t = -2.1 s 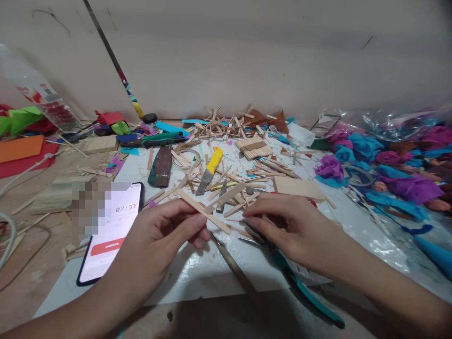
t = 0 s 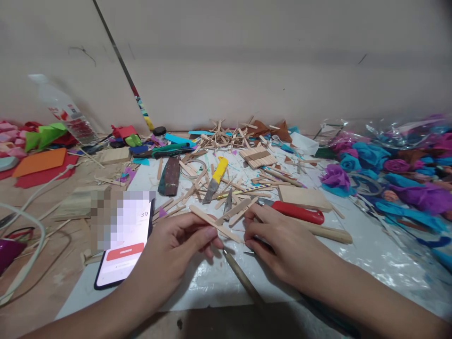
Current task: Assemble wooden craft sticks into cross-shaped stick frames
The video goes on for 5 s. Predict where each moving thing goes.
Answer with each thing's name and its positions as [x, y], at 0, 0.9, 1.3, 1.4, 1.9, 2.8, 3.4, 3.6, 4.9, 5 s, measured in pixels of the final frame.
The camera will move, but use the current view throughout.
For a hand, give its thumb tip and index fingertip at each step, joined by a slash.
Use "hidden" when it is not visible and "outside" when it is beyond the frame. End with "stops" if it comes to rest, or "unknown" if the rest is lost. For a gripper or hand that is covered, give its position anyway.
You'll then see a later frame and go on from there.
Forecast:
slotted wooden craft stick: [215, 224] [220, 231] [222, 232] [225, 235] [230, 235] [227, 237] [224, 240] [224, 239] [225, 233] [225, 233]
plain wooden craft stick: [235, 210] [237, 215] [246, 221] [250, 229] [258, 241] [245, 231] [244, 232] [246, 231] [240, 225] [240, 225]
wooden craft stick: [243, 212] [256, 234] [271, 240] [267, 244] [273, 237] [270, 230] [267, 235] [269, 233] [272, 228] [272, 226]
left hand: [218, 226]/[222, 241] [224, 234]/[226, 256] [226, 242]/[228, 266] [230, 247]/[232, 272] [236, 254]/[241, 277] [238, 253]/[241, 256] [232, 249]/[231, 259] [232, 250]/[233, 258] [232, 243]/[232, 249] [230, 244]/[232, 249]
right hand: [252, 238]/[250, 249] [248, 223]/[240, 209] [231, 261]/[232, 254] [227, 272]/[228, 268] [249, 263]/[249, 270] [243, 241]/[254, 264] [238, 248]/[239, 267] [238, 248]/[241, 264] [246, 250]/[258, 263] [246, 246]/[259, 260]

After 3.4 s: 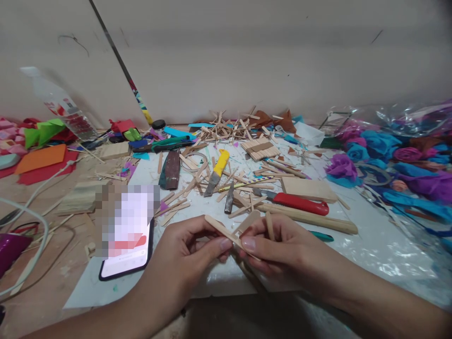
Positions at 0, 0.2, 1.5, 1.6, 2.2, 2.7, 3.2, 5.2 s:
slotted wooden craft stick: [226, 233] [225, 231] [226, 225] [226, 225] [229, 227] [228, 227] [226, 222] [250, 230]
plain wooden craft stick: [246, 224] [248, 223] [242, 217] [242, 217] [239, 214] [237, 213] [239, 211] [237, 222]
wooden craft stick: [270, 226] [273, 224] [276, 219] [276, 218] [291, 209] [274, 208] [274, 220] hidden
left hand: [234, 241]/[233, 251] [234, 242]/[235, 250] [234, 235]/[234, 241] [232, 236]/[234, 241] [232, 233]/[233, 238] stops
right hand: [240, 240]/[241, 259] [240, 240]/[243, 255] [248, 242]/[261, 255] [249, 238]/[261, 252] [254, 214]/[252, 226] [255, 221]/[246, 223] [241, 229]/[246, 245] [263, 212]/[245, 217]

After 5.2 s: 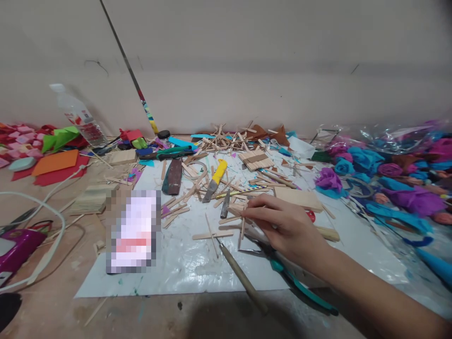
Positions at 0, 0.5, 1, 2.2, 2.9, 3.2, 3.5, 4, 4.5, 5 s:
slotted wooden craft stick: [242, 233] [243, 231] [239, 226] [231, 227] [230, 226] [229, 226] [229, 223] [229, 227] [231, 230] [237, 238]
plain wooden craft stick: [231, 225] [232, 221] [230, 231] [218, 220] [218, 218] [218, 218] [216, 216] [218, 218] [217, 219] [222, 228]
right hand: [254, 217]/[239, 220] [252, 225]/[242, 232] [251, 226]/[243, 228] [240, 230]/[237, 235] [239, 231]/[235, 237] [240, 229]/[236, 237] [238, 229]/[237, 242] [239, 230]/[236, 241] [238, 232]/[236, 240] [234, 240]/[230, 249]

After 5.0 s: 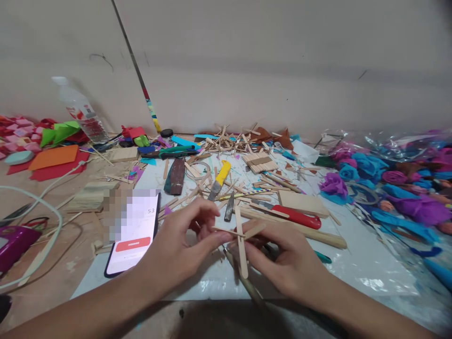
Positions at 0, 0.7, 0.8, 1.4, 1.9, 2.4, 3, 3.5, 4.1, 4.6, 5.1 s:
slotted wooden craft stick: [241, 242] [232, 227] [235, 238] [235, 231] [234, 235] [240, 259] [238, 262] [225, 244] [205, 218] [226, 235] [233, 254]
plain wooden craft stick: [227, 232] [237, 222] [233, 216] [239, 222] [233, 215] [198, 187] [224, 222] stops
wooden craft stick: [254, 230] [246, 214] [248, 212] hidden hidden [246, 206] [245, 214] [239, 217] [238, 229] [227, 256] [229, 278]
left hand: [229, 232]/[223, 231] [214, 222]/[221, 221] [212, 222]/[220, 222] [217, 231]/[224, 232] [211, 217]/[214, 221] [200, 218]/[198, 223] [240, 299]/[241, 299] unknown
right hand: [240, 245]/[235, 255] [254, 216]/[254, 226] [252, 216]/[251, 230] [233, 244]/[238, 278] [230, 255]/[243, 286] [255, 219]/[263, 241] [253, 219]/[250, 228] [250, 222]/[247, 230] [249, 230]/[249, 238] [243, 249]/[239, 255] [240, 250]/[241, 262]

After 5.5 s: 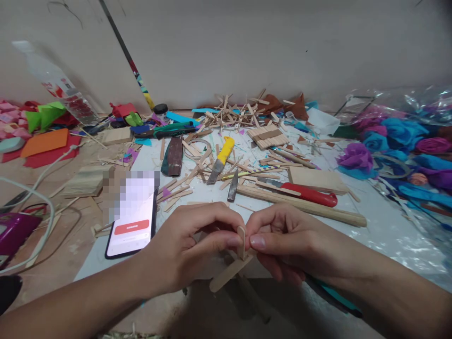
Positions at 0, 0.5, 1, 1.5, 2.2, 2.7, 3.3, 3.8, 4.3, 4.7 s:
slotted wooden craft stick: [241, 241] [241, 230] [178, 192] [198, 222] [207, 238] [208, 243] [205, 232] [200, 202] [203, 202] [208, 194]
wooden craft stick: [232, 271] [242, 257] [257, 242] [270, 221] [247, 262] [243, 273] [246, 264] [247, 251] [249, 240] [249, 239]
wooden craft stick cross: [217, 221] [217, 221] [217, 221] [215, 222] [232, 230] [229, 227] [229, 224] [235, 209] [238, 202] [239, 202]
left hand: [243, 237]/[247, 245] [244, 228]/[244, 227] [200, 198]/[190, 208] [203, 229]/[200, 247] [217, 243]/[221, 256] [218, 234]/[213, 254] [224, 233]/[219, 249] [207, 203]/[226, 195] [202, 202]/[232, 195] [212, 203]/[229, 191]
right hand: [245, 240]/[248, 252] [248, 228]/[246, 233] [257, 214]/[263, 225] [250, 222]/[255, 232] [242, 237]/[255, 263] [235, 240]/[264, 273] [235, 235]/[266, 269] [240, 215]/[261, 249] [243, 208]/[265, 244] [245, 207]/[264, 242]

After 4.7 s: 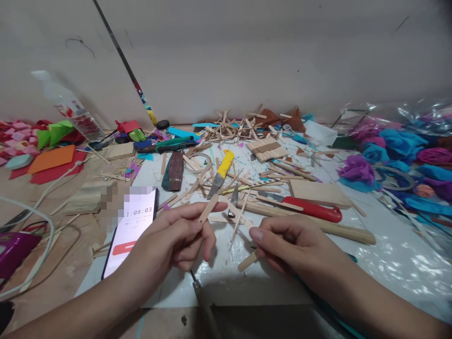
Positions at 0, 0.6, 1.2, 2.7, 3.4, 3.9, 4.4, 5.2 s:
slotted wooden craft stick: [206, 213] [218, 207] [220, 215] [217, 210] [219, 214] [218, 211] [218, 211] [228, 221]
wooden craft stick: [249, 261] [251, 260] [250, 261] [267, 212] [254, 209] [253, 212] [248, 216] [242, 236]
wooden craft stick cross: [239, 219] [239, 219] [239, 219] [234, 228] [234, 228] [234, 228] [234, 228] hidden
left hand: [211, 222]/[228, 208] [216, 214]/[220, 228] [218, 220]/[222, 238] [208, 220]/[211, 237] [215, 221]/[217, 231] [219, 222]/[215, 242] [215, 222]/[220, 236] [216, 234]/[221, 235]
right hand: [245, 226]/[266, 263] [246, 230]/[268, 267] [243, 230]/[268, 266] [268, 205]/[277, 213] [256, 211]/[259, 229] [254, 218]/[253, 232] [251, 226]/[249, 233] [245, 248]/[247, 261]

